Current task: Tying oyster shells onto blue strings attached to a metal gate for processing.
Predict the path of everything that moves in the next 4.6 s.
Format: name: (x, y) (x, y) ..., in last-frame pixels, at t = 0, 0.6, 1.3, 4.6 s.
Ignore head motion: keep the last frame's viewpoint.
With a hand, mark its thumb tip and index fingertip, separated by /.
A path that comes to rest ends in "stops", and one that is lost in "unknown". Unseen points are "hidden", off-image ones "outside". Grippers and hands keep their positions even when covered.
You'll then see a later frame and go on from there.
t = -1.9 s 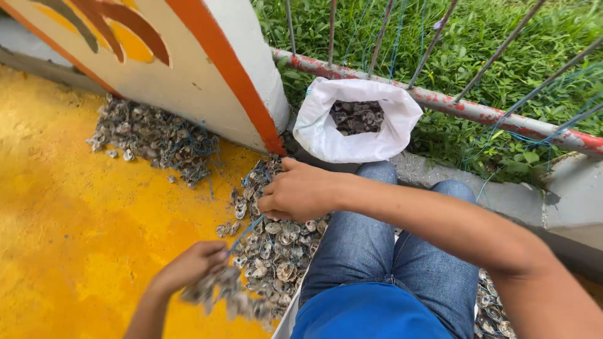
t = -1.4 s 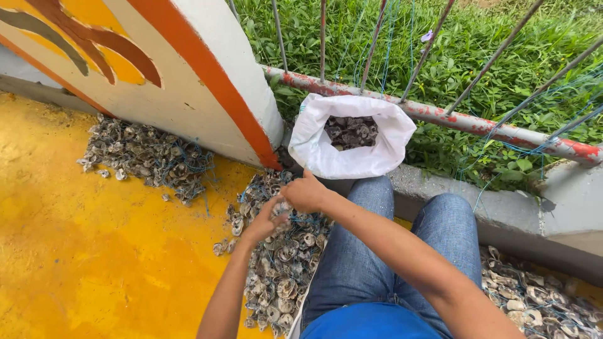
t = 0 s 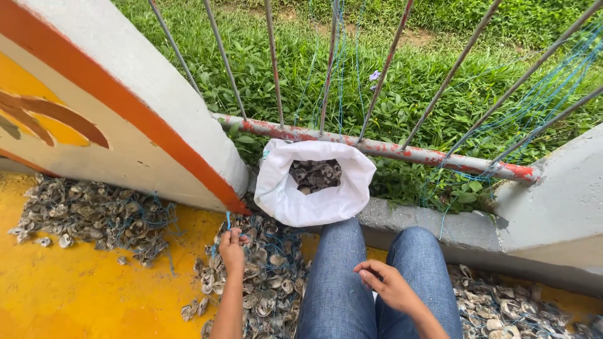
bundle of blue strings: (339, 66) (339, 66) (339, 66) (410, 200)
left hand: (235, 230)/(240, 232) (240, 268)/(239, 260) (276, 131)/(263, 111) (390, 215)/(402, 200)

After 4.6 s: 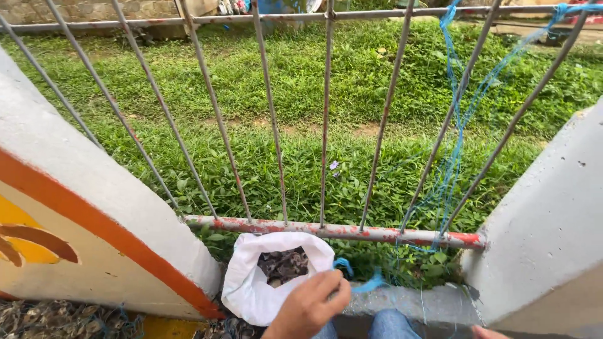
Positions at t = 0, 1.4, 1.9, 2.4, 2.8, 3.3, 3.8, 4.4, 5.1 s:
bundle of blue strings: (358, 278) (379, 322) (424, 237) (395, 199) (372, 166) (350, 141) (366, 89) (358, 140) (345, 134)
right hand: outside/(484, 330) (437, 318)/(415, 298) (526, 143)/(524, 136) (394, 142)/(392, 138) (367, 127)/(358, 120) (379, 44)/(371, 36) outside (407, 44)/(405, 55) (393, 101)/(388, 107)

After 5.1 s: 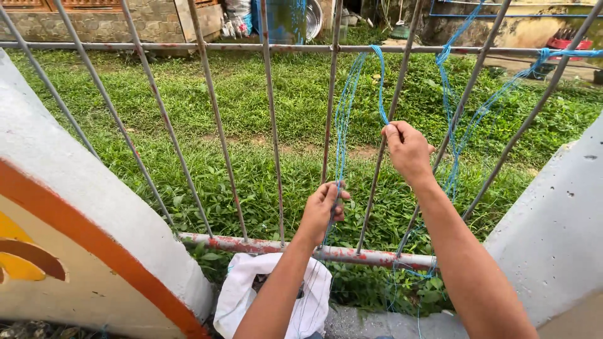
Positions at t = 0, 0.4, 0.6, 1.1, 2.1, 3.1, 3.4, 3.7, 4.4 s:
bundle of blue strings: (341, 155) (356, 161) (369, 187) (363, 185) (354, 166) (368, 90) (371, 85) (373, 83) (365, 97)
left hand: (334, 187)/(343, 186) (348, 220)/(356, 219) (362, 233)/(369, 237) (365, 95)/(369, 99) (368, 98)/(372, 109) (361, 92)/(361, 96) (366, 98)/(372, 105) (371, 95)/(371, 108) (356, 124)/(362, 135)
right hand: (388, 127)/(384, 133) (383, 126)/(376, 132) (378, 125)/(371, 132) (372, 130)/(363, 135) (367, 85)/(369, 91) (372, 93)/(367, 88) (369, 80)/(371, 68) (370, 86)/(372, 77) (400, 5)/outside

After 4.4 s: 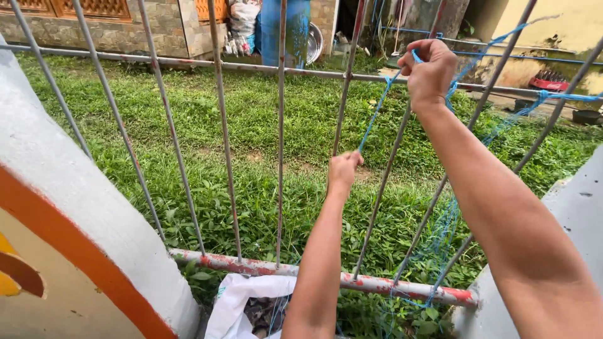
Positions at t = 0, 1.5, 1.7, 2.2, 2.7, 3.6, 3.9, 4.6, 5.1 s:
bundle of blue strings: (369, 127) (383, 88) (374, 157) (370, 159) (359, 160) (364, 158) (382, 157) (384, 163) (375, 167)
left hand: (358, 151)/(364, 163) (379, 97)/(371, 86) (374, 95)/(371, 93) (372, 93)/(374, 90) (375, 90)/(375, 89) (371, 92)/(373, 91) (368, 96)/(368, 94) (341, 107)/(355, 112) (363, 118)/(368, 117)
right hand: (405, 49)/(407, 45) (400, 70)/(401, 67) (398, 79)/(397, 77) (382, 103)/(380, 101) (382, 89)/(388, 97) (376, 93)/(382, 89) (381, 90)/(397, 84) (380, 111)/(378, 112) (370, 95)/(364, 97)

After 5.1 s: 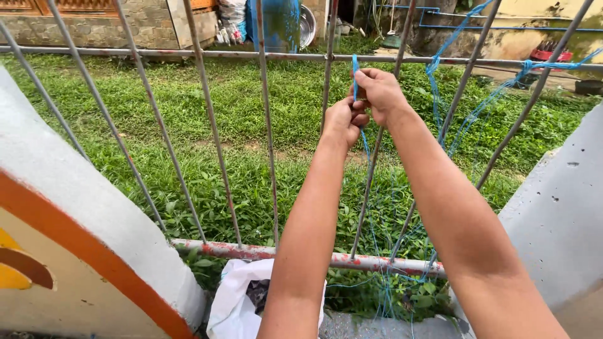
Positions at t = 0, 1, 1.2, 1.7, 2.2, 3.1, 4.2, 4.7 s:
bundle of blue strings: (366, 146) (342, 152) (339, 154) (347, 157) (365, 162) (318, 139) (366, 79) (360, 82)
left hand: (353, 96)/(357, 96) (362, 91)/(361, 98) (360, 92)/(362, 100) (348, 96)/(360, 101) (349, 87)/(355, 87) (358, 82)/(359, 83) (366, 87)/(370, 90) (356, 89)/(362, 96)
right hand: (358, 72)/(353, 75) (369, 118)/(364, 119) (369, 97)/(369, 108) (362, 83)/(364, 84) (358, 83)/(359, 84) (362, 74)/(365, 67) (380, 59)/(369, 75) (374, 26)/(370, 41)

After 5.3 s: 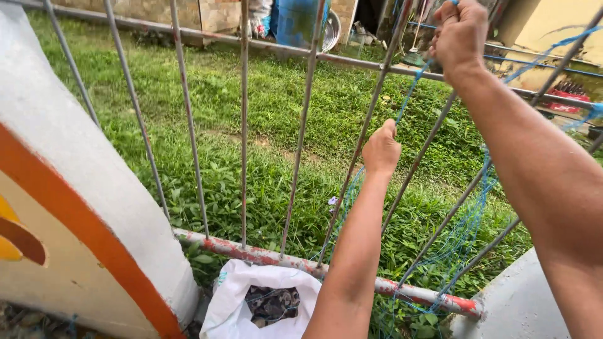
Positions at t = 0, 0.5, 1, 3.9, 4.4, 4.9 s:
bundle of blue strings: (400, 115) (404, 121) (413, 131) (373, 215) (375, 196) (376, 177)
left hand: (387, 138)/(390, 134) (398, 149)/(403, 147) (407, 152)/(414, 161) unknown
right hand: outside/(439, 17) (445, 13)/(438, 35) outside/(441, 14) (366, 269)/(368, 263) unknown

